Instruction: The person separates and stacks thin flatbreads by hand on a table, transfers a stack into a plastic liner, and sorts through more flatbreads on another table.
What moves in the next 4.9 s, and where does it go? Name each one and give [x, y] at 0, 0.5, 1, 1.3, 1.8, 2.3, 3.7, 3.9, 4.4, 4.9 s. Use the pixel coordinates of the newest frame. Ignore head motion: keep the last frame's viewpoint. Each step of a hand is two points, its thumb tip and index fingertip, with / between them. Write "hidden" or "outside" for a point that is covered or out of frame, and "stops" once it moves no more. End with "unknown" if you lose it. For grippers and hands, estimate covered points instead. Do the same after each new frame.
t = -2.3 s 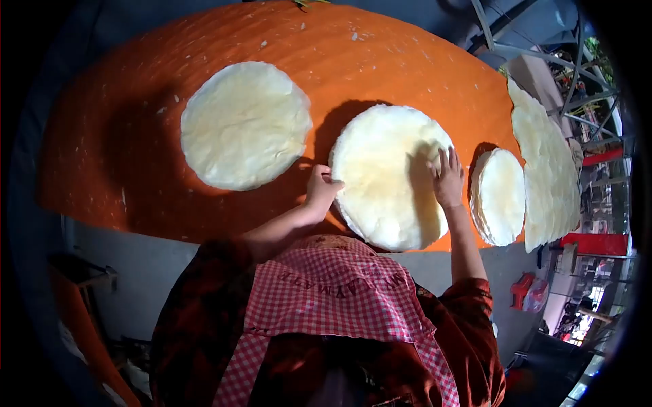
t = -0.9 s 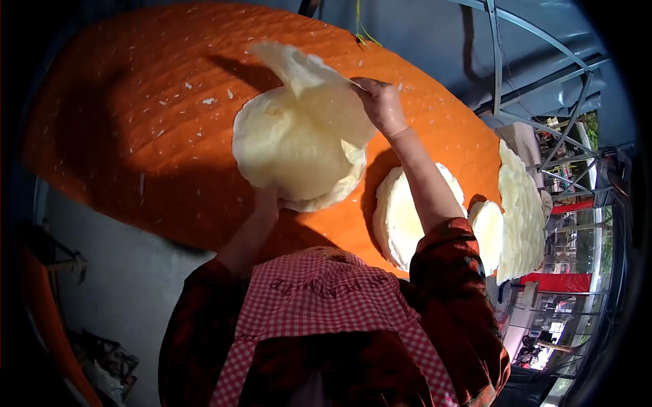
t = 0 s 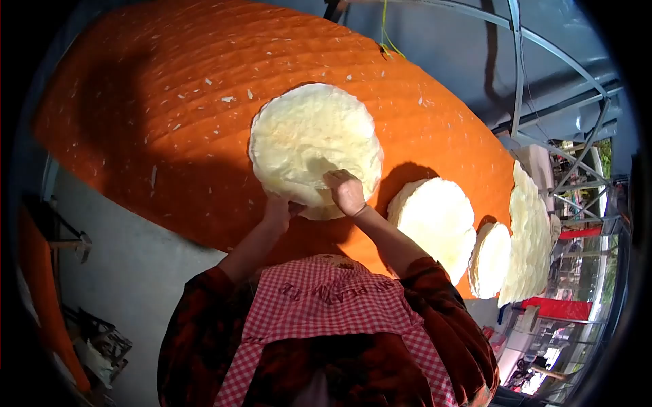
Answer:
thin stack of round flatbreads: [315, 150] [318, 151] [326, 161] [326, 160] [326, 162] [326, 159] [330, 170] [340, 143] [334, 175] [368, 151]
left hand: [294, 189]/[293, 182] [291, 175]/[296, 171] [285, 208]/[280, 205] [291, 211]/[290, 207] [302, 215]/[302, 207] [310, 212]/[308, 199] [302, 211]/[298, 203] [303, 217]/[302, 210] [294, 209]/[301, 206] [279, 198]/[289, 189]
right hand: [330, 188]/[325, 181] [336, 169]/[328, 155] [338, 203]/[333, 195] [325, 210]/[323, 191] [327, 205]/[327, 193] [331, 198]/[330, 189] [435, 70]/[428, 58] [350, 191]/[343, 178] [320, 222]/[323, 211] [399, 204]/[398, 196]

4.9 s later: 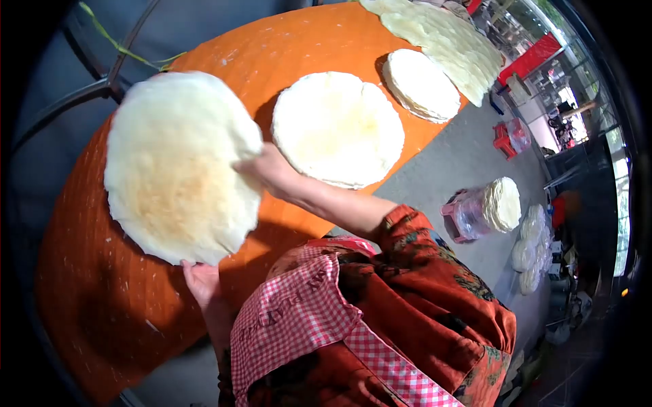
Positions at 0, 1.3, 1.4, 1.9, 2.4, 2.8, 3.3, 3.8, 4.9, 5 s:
thick stack of round flatbreads: [337, 129] [334, 129] [337, 130] [334, 132] [331, 134] [333, 137] [330, 138] [352, 120] [460, 129] [454, 112]
left hand: [185, 259]/[190, 242] [282, 132]/[279, 129] [285, 130]/[282, 127] [283, 117]/[279, 120] [291, 110]/[286, 118] [290, 112]/[288, 121] [284, 117]/[283, 125] [348, 91]/[343, 98] [425, 139]/[425, 140] [422, 132]/[422, 133]
right hand: [234, 167]/[232, 160] [393, 147]/[393, 152] [396, 145]/[396, 150] [402, 136]/[405, 141] [394, 128]/[390, 143] [391, 127]/[383, 140] [392, 127]/[381, 132] [428, 128]/[418, 119] [514, 106]/[508, 98] [514, 93]/[508, 83]

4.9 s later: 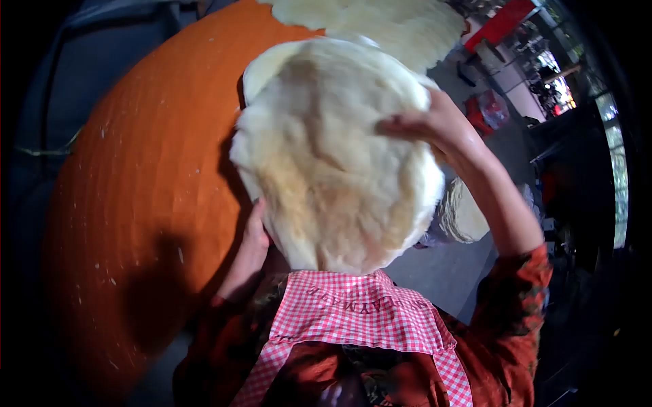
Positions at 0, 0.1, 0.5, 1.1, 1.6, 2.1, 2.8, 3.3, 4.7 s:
thick stack of round flatbreads: [336, 158] [319, 143] [174, 282] [168, 291] [392, 109] [492, 197] [484, 194] [479, 201] [495, 182]
left hand: [264, 196]/[280, 189] [253, 191]/[270, 181] [204, 199]/[221, 183] [192, 211]/[207, 196] [280, 112]/[290, 113] [445, 170]/[439, 169] [471, 183]/[467, 179] [473, 183]/[466, 179] [481, 188]/[485, 182]
right hand: [387, 123]/[383, 100] [330, 113]/[334, 80] [252, 344]/[183, 332] [284, 313]/[218, 281] [451, 159]/[465, 126] [497, 218]/[496, 214] [485, 229]/[479, 233] [482, 233]/[476, 237] [495, 203]/[500, 203]

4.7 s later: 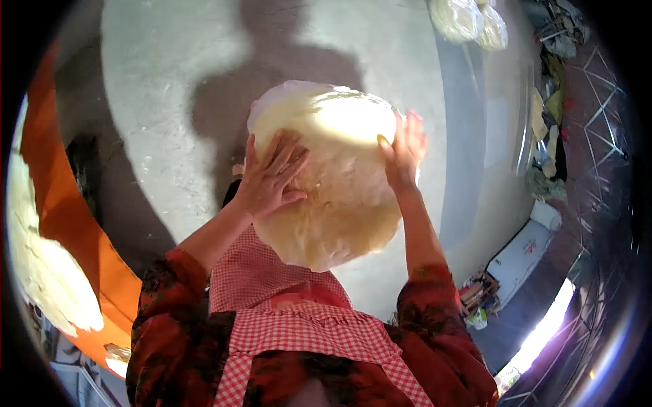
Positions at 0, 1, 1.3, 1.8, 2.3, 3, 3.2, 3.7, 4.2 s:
thick stack of round flatbreads: [326, 181] [330, 208] stops
thick stack of round flatbreads: [118, 359] [147, 363] [146, 351] [148, 365] [149, 375] [149, 370] [154, 377] [154, 374] [139, 370]
left hand: [306, 197]/[308, 154] [188, 394]/[188, 391] [161, 385]/[160, 377] outside outside outside outside outside outside
right hand: [384, 145]/[403, 122] [170, 373]/[167, 367] [138, 374]/[132, 358] [133, 366]/[130, 348] [137, 375]/[132, 360] [138, 375]/[134, 360] [149, 387]/[144, 375] [149, 379]/[140, 366] [157, 396]/[139, 384]

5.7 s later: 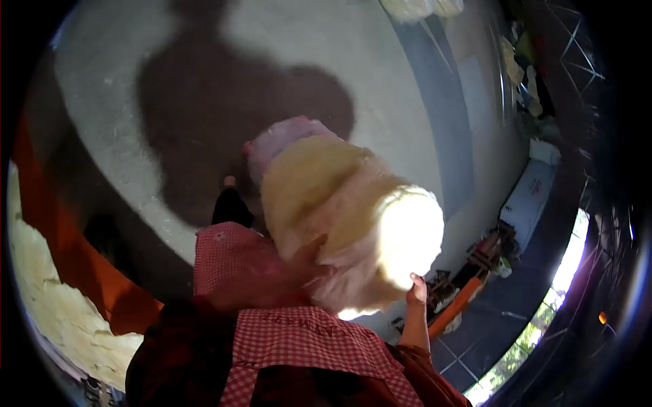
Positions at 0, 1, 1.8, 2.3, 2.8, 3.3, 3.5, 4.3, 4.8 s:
thick stack of round flatbreads: [375, 249] [355, 223] [360, 220] [349, 224] [337, 230] [317, 221] stops
left hand: [334, 268]/[328, 237] [313, 228]/[310, 203] [346, 200]/[361, 175] [326, 278]/[340, 262] [259, 286]/[264, 275] [129, 231]/[133, 218] [93, 188]/[103, 176] unknown
right hand: [411, 276]/[414, 263] [388, 247]/[391, 236] [349, 251]/[375, 240] [382, 212]/[405, 197] [357, 234]/[385, 218] [279, 230]/[287, 223] [245, 203]/[251, 208] unknown

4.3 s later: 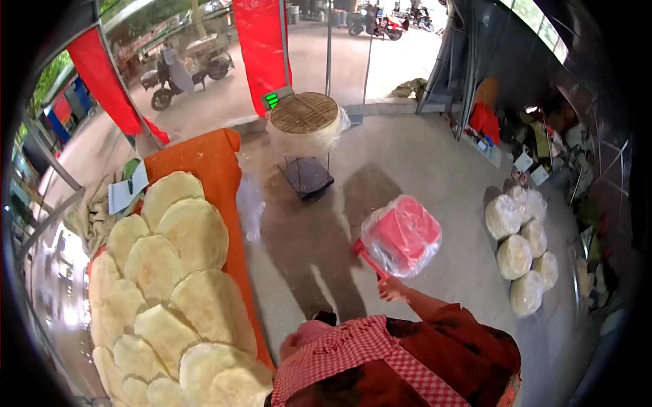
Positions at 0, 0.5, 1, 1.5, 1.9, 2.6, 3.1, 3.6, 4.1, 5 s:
round slatted bamboo tray: [304, 113] [304, 113] [302, 111] [282, 102] [209, 142] [191, 152] stops
thin round flatbread: [212, 313] [212, 313] [212, 313] [212, 313] [212, 313] [173, 217] [146, 187] [165, 200] [124, 192] [130, 272]
left hand: [300, 339]/[297, 334] [255, 243]/[251, 242] [261, 226]/[257, 229] [265, 213]/[260, 215] [235, 237]/[236, 241] [197, 244]/[195, 249] [162, 205]/[163, 202] [187, 214]/[189, 209] [177, 248]/[180, 248] [157, 276]/[156, 272]
right hand: [379, 286]/[379, 289] [331, 150]/[330, 151] [328, 123]/[330, 124] [310, 106]/[305, 106] [241, 126]/[237, 127] [199, 189]/[187, 187] [139, 155]/[135, 158] [193, 194]/[180, 201] [112, 177]/[110, 185] [149, 258]/[148, 263]

